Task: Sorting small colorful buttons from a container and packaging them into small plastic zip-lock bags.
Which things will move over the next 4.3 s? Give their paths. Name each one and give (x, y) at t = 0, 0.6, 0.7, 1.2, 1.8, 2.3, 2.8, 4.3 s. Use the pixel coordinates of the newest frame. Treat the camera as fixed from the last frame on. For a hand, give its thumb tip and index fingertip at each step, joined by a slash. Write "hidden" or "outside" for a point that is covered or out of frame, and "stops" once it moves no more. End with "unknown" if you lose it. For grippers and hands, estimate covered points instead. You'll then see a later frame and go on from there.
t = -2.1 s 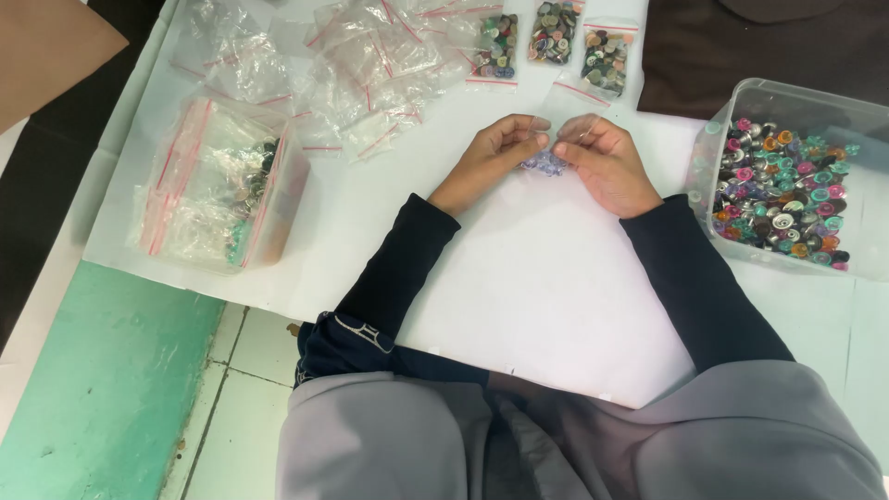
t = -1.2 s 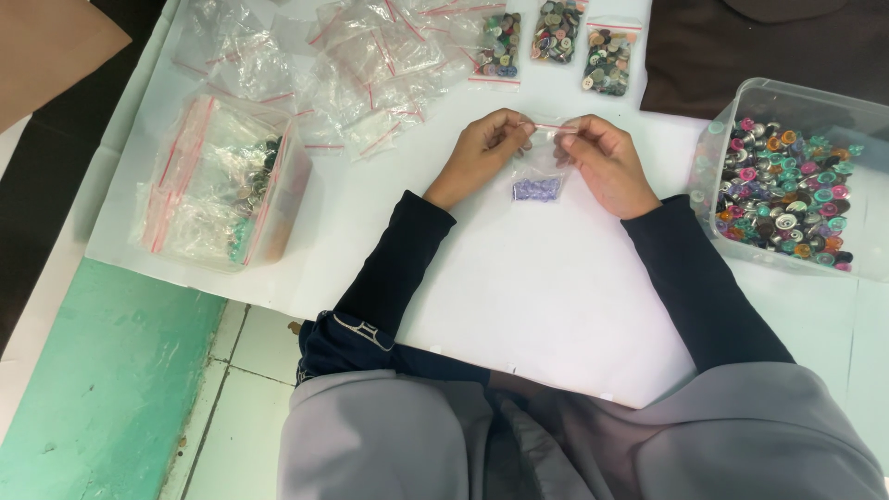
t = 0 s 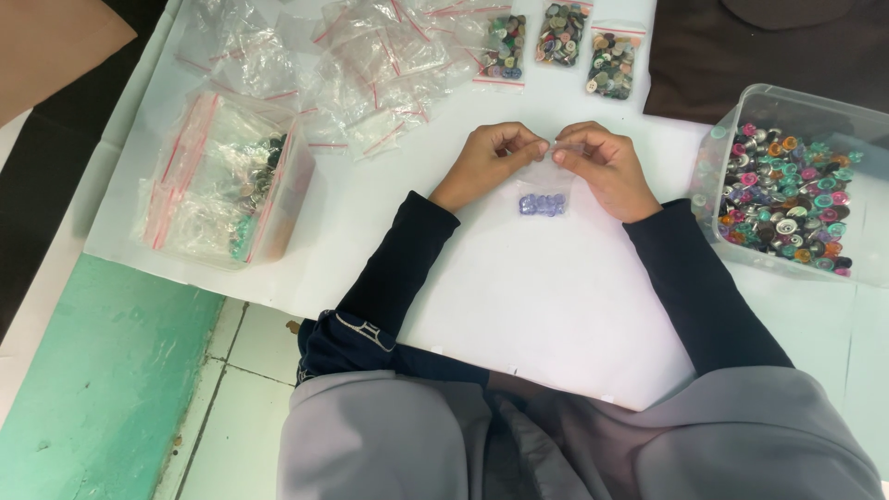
zip-lock bag of purple buttons: (545, 185) (547, 191) (547, 190) (544, 180) (549, 185) (546, 190) (540, 175) (530, 144)
left hand: (542, 147)/(545, 150) (553, 153)/(550, 149) (543, 150)/(542, 151) (536, 140)/(533, 152) (546, 151)/(549, 149) (546, 150)/(543, 155) (534, 136)/(529, 146) (520, 156)/(510, 156)
right hand: (553, 154)/(556, 151) (556, 151)/(556, 149) (555, 150)/(554, 147) (562, 141)/(566, 145) (552, 155)/(560, 157) (559, 151)/(562, 156) (571, 136)/(581, 150) (547, 161)/(550, 133)

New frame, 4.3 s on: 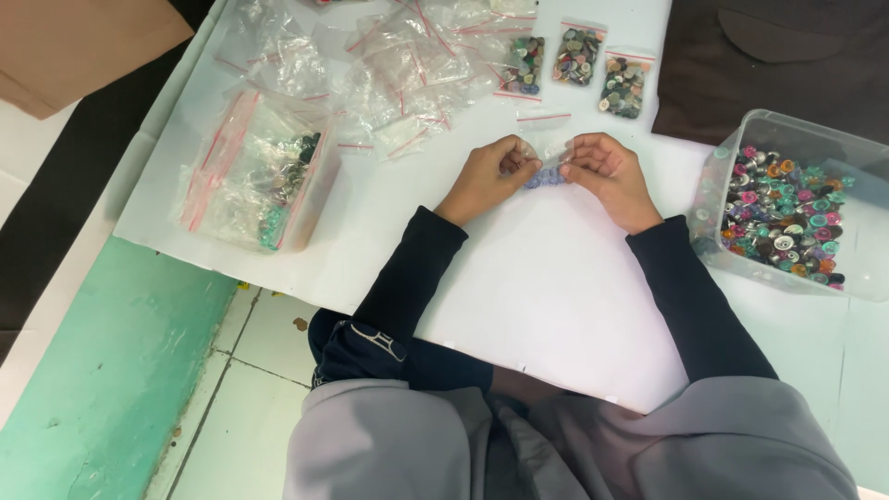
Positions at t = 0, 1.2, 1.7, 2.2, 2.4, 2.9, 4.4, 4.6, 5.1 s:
zip-lock bag of purple buttons: (546, 156) (289, 141) (315, 144) stops
left hand: (538, 166)/(528, 165) (195, 163)/(175, 149) (304, 164)/(303, 166) (307, 167)/(311, 168) (309, 168)/(304, 158) (411, 198)/(407, 194) (746, 192)/(751, 197) (741, 182)/(742, 191) (724, 242)/(728, 218)
right hand: (563, 172)/(567, 146) (260, 118)/(247, 113) (307, 140)/(292, 149) (305, 152)/(311, 168) (314, 137)/(296, 139) (420, 193)/(406, 179) (724, 249)/(744, 200) (736, 254)/(751, 193) (740, 245)/(758, 211)

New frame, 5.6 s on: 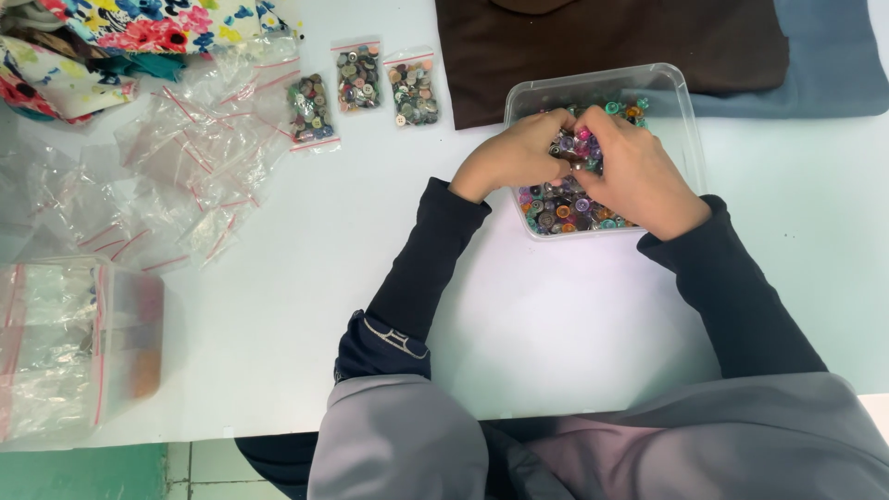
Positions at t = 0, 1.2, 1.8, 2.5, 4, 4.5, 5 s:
orange button: hidden hidden hidden hidden hidden (579, 144) (423, 155)
left hand: (561, 175)/(570, 138) (553, 164)/(559, 143) (579, 135)/(591, 84) (557, 180)/(567, 143) (564, 158)/(560, 151) (571, 156)/(567, 145) (428, 163)/(421, 152)
right hand: (580, 174)/(579, 131) (579, 188)/(580, 138) (590, 135)/(597, 120) (567, 200)/(579, 139) (582, 187)/(588, 166) (600, 155)/(602, 153) (497, 225)/(495, 215)

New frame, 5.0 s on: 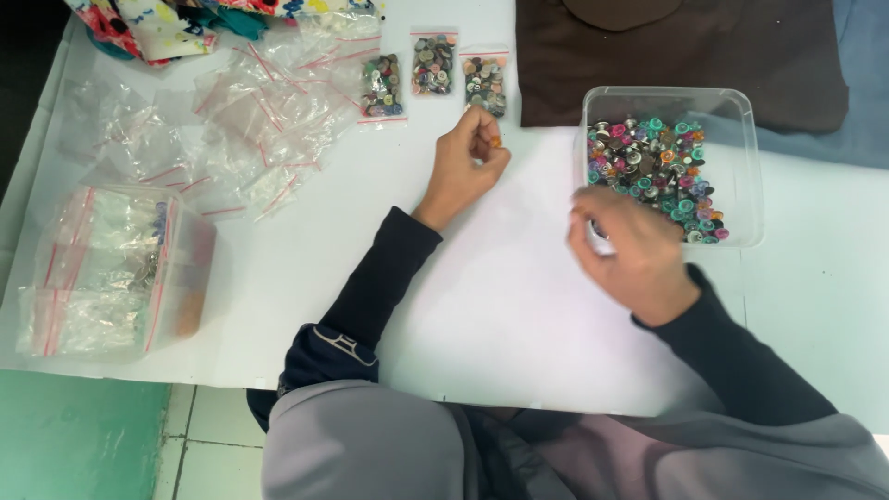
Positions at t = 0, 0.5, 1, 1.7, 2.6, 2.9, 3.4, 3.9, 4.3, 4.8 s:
orange button: (495, 140) (446, 179) (456, 177) (470, 174) (475, 181) stops
left hand: (498, 149)/(494, 137) (450, 184)/(441, 177) (469, 184)/(470, 175) (473, 178)/(474, 170) (478, 189)/(481, 173) (487, 194)/(487, 159) (597, 177)/(625, 131) (602, 150)/(600, 155) (620, 133)/(618, 136) (633, 114)/(652, 124)
right hand: (566, 212)/(566, 202) (471, 197)/(473, 193) (493, 181)/(488, 174) (511, 180)/(502, 173) (510, 185)/(508, 168) (493, 223)/(488, 202) (606, 221)/(603, 157) (616, 202)/(621, 184) (649, 145)/(653, 125) (672, 136)/(650, 124)

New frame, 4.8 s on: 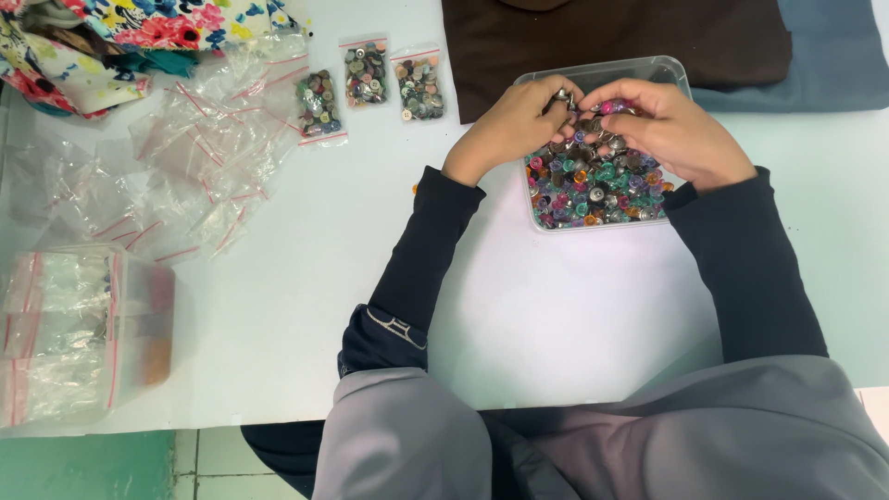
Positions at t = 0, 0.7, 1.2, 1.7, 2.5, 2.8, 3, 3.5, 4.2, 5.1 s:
orange button: hidden hidden hidden hidden hidden hidden hidden (484, 127) (369, 190) (373, 191)
orange button: hidden hidden hidden hidden hidden (599, 129) (615, 112) (521, 147) (402, 192) (444, 179)
left hand: (560, 102)/(583, 109) (580, 117)/(590, 116) (588, 114)/(586, 119) (579, 143)/(595, 135) (561, 147)/(574, 161) (572, 132)/(578, 137) (575, 124)/(582, 114) (484, 135)/(499, 121) (372, 197)/(371, 188) (377, 200)/(374, 189)
right hand: (602, 120)/(578, 110) (611, 119)/(596, 95) (621, 110)/(594, 87) (613, 125)/(592, 101) (618, 139)/(617, 131) (595, 143)/(603, 127) (613, 121)/(605, 102) (592, 103)/(573, 96) (393, 198)/(391, 192) (435, 188)/(434, 180)

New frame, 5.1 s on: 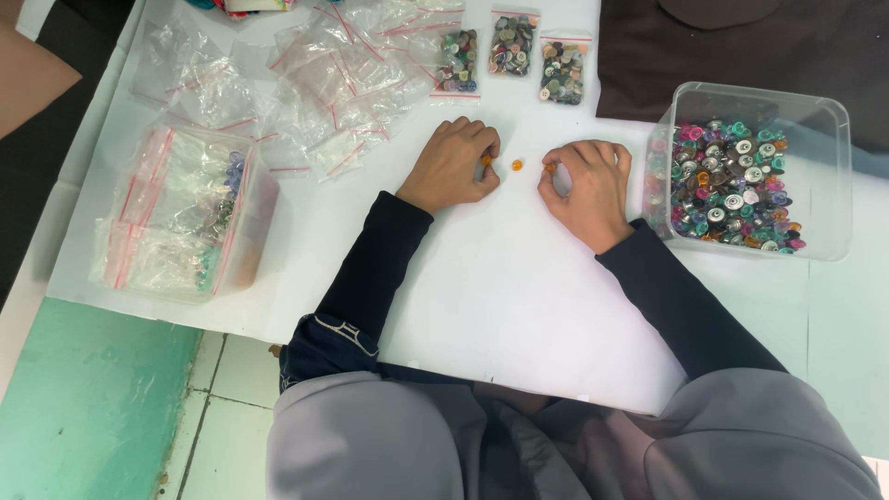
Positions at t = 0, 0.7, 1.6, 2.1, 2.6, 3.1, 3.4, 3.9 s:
orange button: (550, 167) hidden hidden (591, 171) stops
handful of mixed colorful buttons: hidden hidden hidden hidden (746, 163) (759, 156) stops
left hand: (490, 169)/(491, 158) (491, 171)/(492, 160) (689, 193)/(702, 174) (686, 177)/(687, 178) (723, 184)/(729, 155) (745, 152)/(772, 135) (750, 158)/(767, 145) (749, 154)/(762, 140)
right hand: (547, 172)/(548, 164) (588, 176)/(577, 162) (724, 188)/(721, 158) (683, 241)/(698, 185) (753, 182)/(737, 164) (793, 167)/(773, 132) (787, 165)/(772, 138) (793, 157)/(775, 135)

